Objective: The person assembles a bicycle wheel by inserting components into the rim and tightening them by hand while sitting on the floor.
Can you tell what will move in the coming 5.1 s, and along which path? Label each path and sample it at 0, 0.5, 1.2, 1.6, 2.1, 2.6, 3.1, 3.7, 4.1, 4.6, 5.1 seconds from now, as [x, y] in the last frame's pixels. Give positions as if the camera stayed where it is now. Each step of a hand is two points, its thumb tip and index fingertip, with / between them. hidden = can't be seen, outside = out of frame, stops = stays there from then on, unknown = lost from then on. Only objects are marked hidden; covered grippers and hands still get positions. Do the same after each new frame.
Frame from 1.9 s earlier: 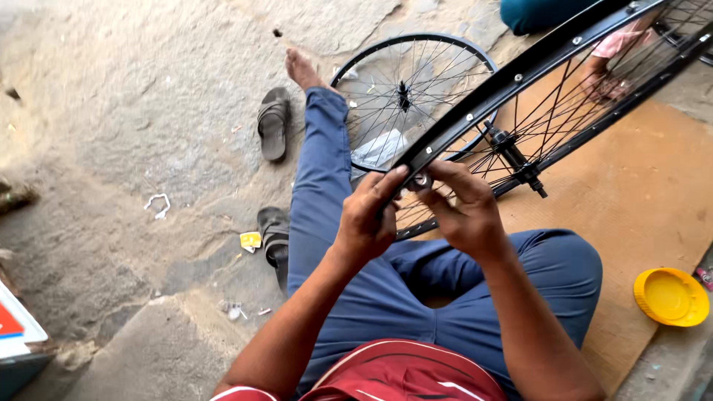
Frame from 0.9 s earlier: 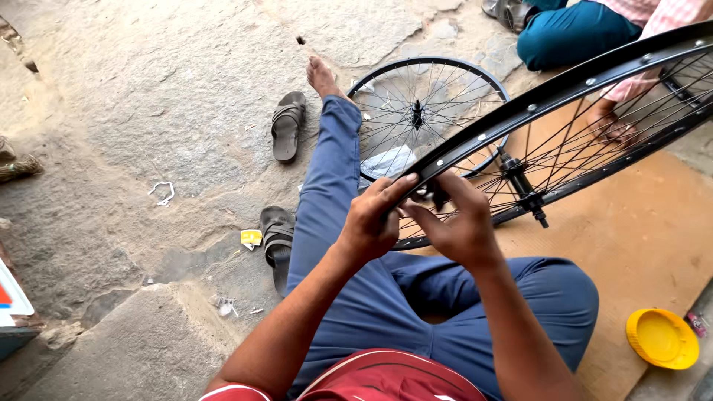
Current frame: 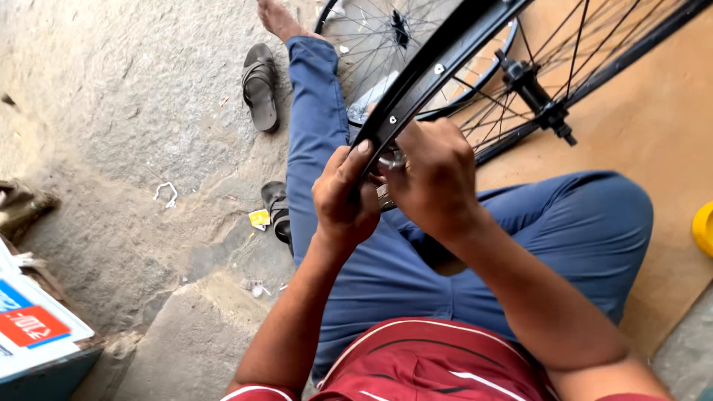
black spoked bicycle wheel: [535, 95] [538, 88] [523, 77] [527, 85] [516, 89] [520, 88] [510, 95] [496, 80] [505, 86] [525, 95] [517, 100]
round metal spoke key: [391, 159] [382, 144] [371, 120] [364, 128] [359, 131] [358, 135] [356, 145] [336, 132] [341, 138] [352, 144] [355, 147]
left hand: [360, 175]/[365, 143] [357, 174]/[351, 136] [351, 154]/[339, 120] [340, 156]/[329, 121] [343, 158]/[329, 123] [338, 160]/[327, 123] [337, 166]/[327, 131] [335, 164]/[312, 131] [338, 168]/[312, 134] [336, 169]/[322, 140] [341, 168]/[326, 134]
right hand: [383, 162]/[382, 124] [369, 175]/[384, 126] [370, 128]/[365, 105] [350, 126]/[356, 111] [356, 155]/[361, 122] [345, 144]/[341, 111] [336, 144]/[337, 116] [348, 163]/[339, 133] [338, 165]/[332, 128] [344, 148]/[350, 133] [359, 170]/[366, 154]

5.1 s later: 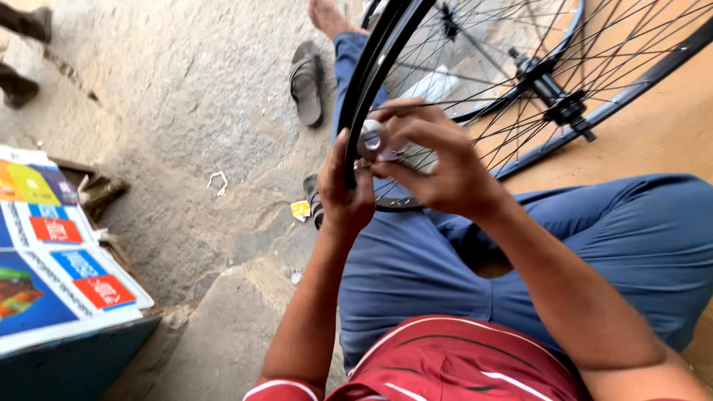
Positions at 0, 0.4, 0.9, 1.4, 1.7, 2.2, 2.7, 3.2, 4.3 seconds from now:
black spoked bicycle wheel: [549, 91] [552, 88] [569, 78] [580, 65] [576, 68] [536, 89] [535, 86] [622, 66] [567, 62]
round metal spoke key: [372, 139] [377, 144] [398, 124] [412, 128] [415, 134] [419, 142] [421, 145] [396, 133] [395, 154]
left hand: [361, 161]/[346, 126] [365, 166]/[351, 132] [382, 148]/[370, 113] [383, 142]/[386, 125] [378, 141]/[382, 129] [383, 149]/[383, 135] [377, 155]/[379, 144] [382, 164]/[372, 140] [349, 130]/[352, 109]
right hand: [376, 163]/[382, 147] [371, 157]/[371, 123] [399, 145]/[411, 119] [415, 114]/[410, 111] [404, 132]/[415, 110] [412, 150]/[415, 122] [409, 151]/[417, 133] [387, 147]/[388, 110] [374, 173]/[380, 137]

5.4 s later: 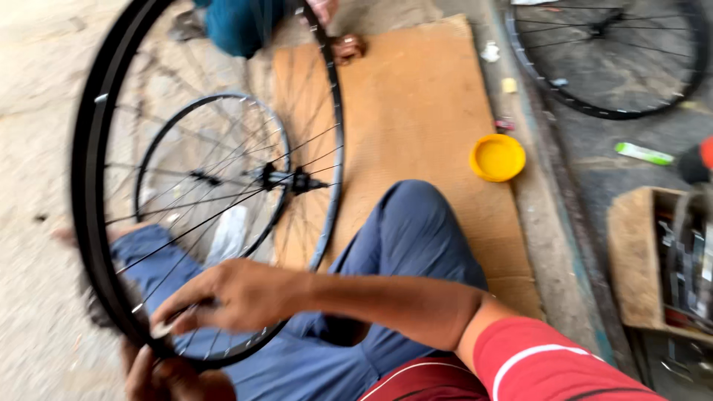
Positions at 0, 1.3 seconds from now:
black spoked bicycle wheel: [285, 179] [244, 186]
round metal spoke key: [165, 327] [156, 299]
left hand: [157, 360]/[140, 347] [339, 276]/[295, 231]
right hand: [183, 339]/[165, 317] [178, 293]/[150, 277]

